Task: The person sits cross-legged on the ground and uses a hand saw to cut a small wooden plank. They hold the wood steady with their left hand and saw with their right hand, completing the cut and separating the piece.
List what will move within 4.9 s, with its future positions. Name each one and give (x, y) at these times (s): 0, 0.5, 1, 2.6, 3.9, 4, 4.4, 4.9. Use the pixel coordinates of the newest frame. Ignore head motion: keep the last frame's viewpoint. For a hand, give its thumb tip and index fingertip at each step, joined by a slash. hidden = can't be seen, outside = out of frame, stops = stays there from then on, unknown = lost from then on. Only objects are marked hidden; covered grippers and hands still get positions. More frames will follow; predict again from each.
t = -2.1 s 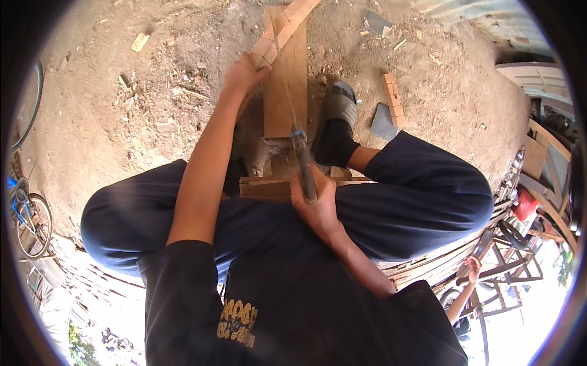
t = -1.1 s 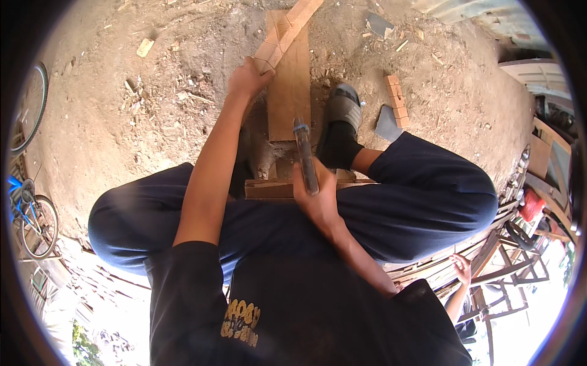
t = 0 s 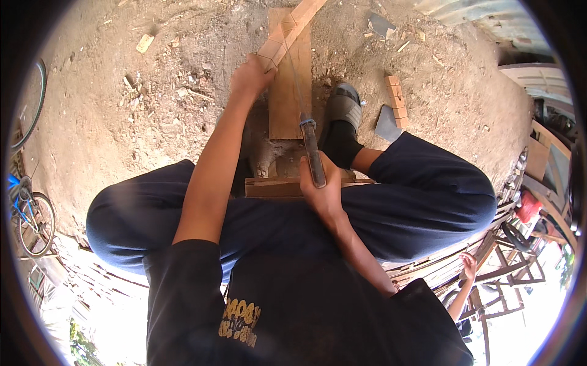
hand saw with dark handle and blue tie: (303, 112) (306, 89) (296, 63) (294, 77) (299, 74) stops
right hand: (302, 155)/(304, 163) (301, 134)/(304, 141) (295, 105)/(297, 112) (289, 119)/(296, 128) (295, 116)/(300, 123) stops

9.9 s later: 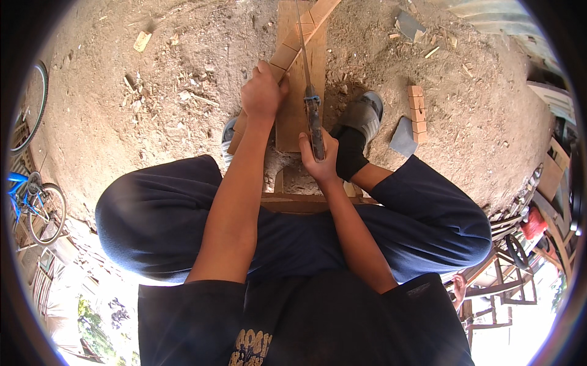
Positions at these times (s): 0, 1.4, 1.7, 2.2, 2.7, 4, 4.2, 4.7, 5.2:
hand saw with dark handle and blue tie: (309, 86) (309, 87) (311, 85) (317, 86) (314, 75) (328, 104) (360, 105) (488, 206) (491, 224)
narrow wooden plank with saw cuts: (282, 60) (281, 60) (281, 59) (283, 58) (283, 57) (283, 54) (280, 54) (265, 66) (185, 49)
left hand: (286, 77)/(264, 73) (286, 77)/(264, 72) (286, 76)/(264, 72) (289, 76)/(266, 71) (288, 75)/(267, 69) (289, 71)/(265, 66) (286, 70)/(264, 61) (272, 88)/(248, 74) (164, 73)/(166, 36)
right hand: (302, 134)/(309, 145) (302, 135)/(309, 145) (305, 135)/(311, 144) (312, 135)/(317, 145) (311, 125)/(314, 133) (329, 159)/(329, 167) (362, 173)/(361, 184) (458, 274)/(446, 272) (460, 296)/(445, 287)

